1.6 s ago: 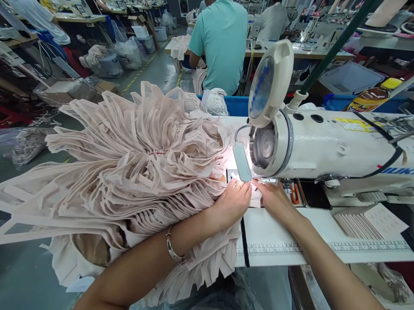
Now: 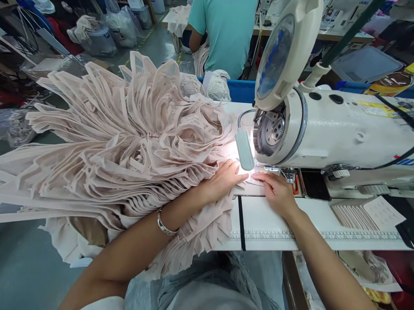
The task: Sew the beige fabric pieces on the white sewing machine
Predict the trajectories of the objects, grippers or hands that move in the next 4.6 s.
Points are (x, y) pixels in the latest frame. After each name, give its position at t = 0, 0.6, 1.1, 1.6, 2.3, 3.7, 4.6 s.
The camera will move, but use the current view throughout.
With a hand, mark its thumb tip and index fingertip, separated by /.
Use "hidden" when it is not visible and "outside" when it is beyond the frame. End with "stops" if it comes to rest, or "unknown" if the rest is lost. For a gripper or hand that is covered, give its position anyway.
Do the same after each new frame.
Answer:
left hand: (241, 178)/(242, 178) (240, 180)/(246, 183) (238, 181)/(239, 184) (240, 182)/(239, 185) (238, 177)/(244, 178) (227, 169)/(232, 169) (229, 170)/(232, 170)
right hand: (268, 181)/(253, 178) (267, 181)/(253, 179) (266, 181)/(252, 183) (262, 185)/(247, 187) (264, 183)/(246, 179) (265, 180)/(254, 175) (264, 182)/(249, 170)

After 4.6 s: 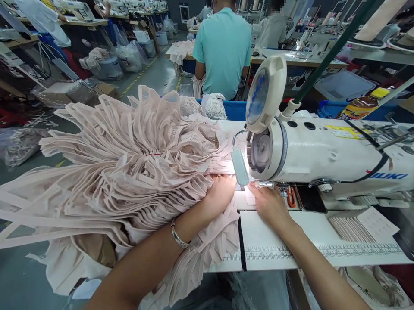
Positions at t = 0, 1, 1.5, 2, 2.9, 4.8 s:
right hand: (261, 195)/(246, 184) (254, 192)/(247, 185) (254, 193)/(247, 184) (253, 191)/(247, 184) (253, 191)/(248, 184) (379, 218)/(374, 225)

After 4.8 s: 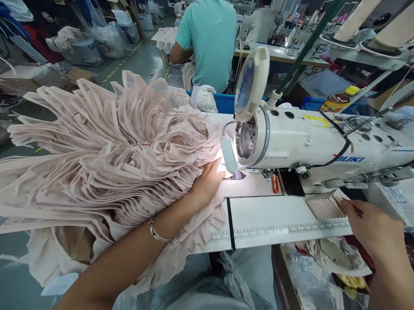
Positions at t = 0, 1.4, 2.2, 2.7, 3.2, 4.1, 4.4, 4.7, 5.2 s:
beige fabric piece: hidden (226, 181) (225, 178) (239, 186) (242, 186) (241, 186) (241, 186) (235, 186) (236, 186)
right hand: (344, 197)/(341, 203) (241, 179)/(243, 185) (241, 183)/(237, 183) (250, 185)/(234, 177) (253, 184)/(235, 175) (250, 182)/(235, 175) (249, 183)/(235, 176) (249, 183)/(236, 179) (251, 183)/(237, 180)

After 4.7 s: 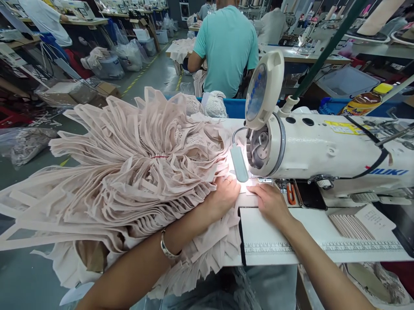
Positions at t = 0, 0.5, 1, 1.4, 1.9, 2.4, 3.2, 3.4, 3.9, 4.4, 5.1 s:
left hand: (232, 188)/(233, 194) (235, 188)/(237, 189) (240, 188)/(243, 192) (235, 192)/(238, 196) (236, 193)/(239, 197) (237, 190)/(244, 192) (239, 187)/(242, 185) (240, 188)/(240, 182) (241, 186)/(241, 184) (242, 188)/(242, 179) (242, 188)/(241, 180)
right hand: (261, 192)/(247, 187) (263, 192)/(248, 188) (265, 191)/(250, 190) (262, 192)/(248, 193) (258, 196)/(244, 197) (262, 194)/(244, 192) (263, 194)/(244, 184) (261, 193)/(245, 184) (262, 190)/(251, 188) (262, 193)/(246, 183) (265, 194)/(246, 182)

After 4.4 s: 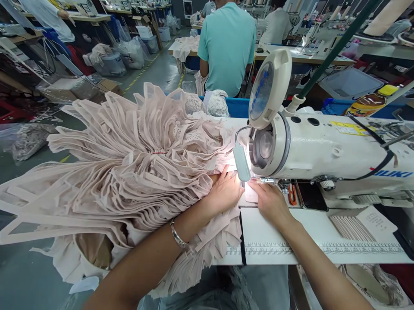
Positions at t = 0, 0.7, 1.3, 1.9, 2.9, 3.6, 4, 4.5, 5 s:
beige fabric piece: (246, 193) (247, 193) (246, 191) (235, 179) (219, 159) hidden hidden hidden hidden
beige fabric piece: hidden hidden hidden hidden (224, 192) (226, 184) (232, 185) (237, 188) (236, 187)
narrow beige fabric strip: hidden hidden hidden hidden hidden (335, 212) (274, 196) (256, 199) (249, 190)
left hand: (243, 187)/(243, 179) (243, 187)/(243, 180) (242, 187)/(242, 179) (229, 171)/(233, 166) (217, 216)/(235, 203) (229, 196)/(238, 193) (235, 200)/(244, 192) (237, 199)/(243, 189) (237, 196)/(242, 192)
right hand: (263, 193)/(247, 183) (266, 194)/(247, 182) (263, 193)/(246, 181) (254, 187)/(252, 184) (298, 204)/(297, 206) (359, 217)/(346, 217) (282, 202)/(274, 195) (261, 195)/(262, 200) (253, 191)/(254, 195)

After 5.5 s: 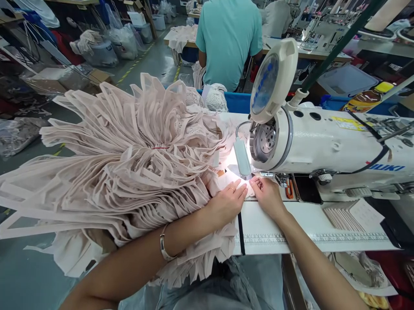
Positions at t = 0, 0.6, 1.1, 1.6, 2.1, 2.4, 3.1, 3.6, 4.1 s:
beige fabric piece: (234, 182) (245, 189) (252, 190) (252, 190) (251, 189) (250, 189) (245, 189) stops
left hand: (237, 196)/(246, 190) (239, 192)/(241, 195) (246, 194)/(250, 185) (244, 192)/(247, 186) (242, 190)/(247, 184) (242, 190)/(246, 183) (236, 182)/(235, 185) (240, 184)/(243, 185) (236, 189)/(237, 193)
right hand: (251, 180)/(252, 186) (256, 189)/(244, 183) (262, 188)/(245, 177) (262, 186)/(245, 177) (260, 185)/(246, 180) (260, 185)/(246, 179) (260, 186)/(244, 182) (263, 185)/(249, 180) (260, 188)/(247, 190)

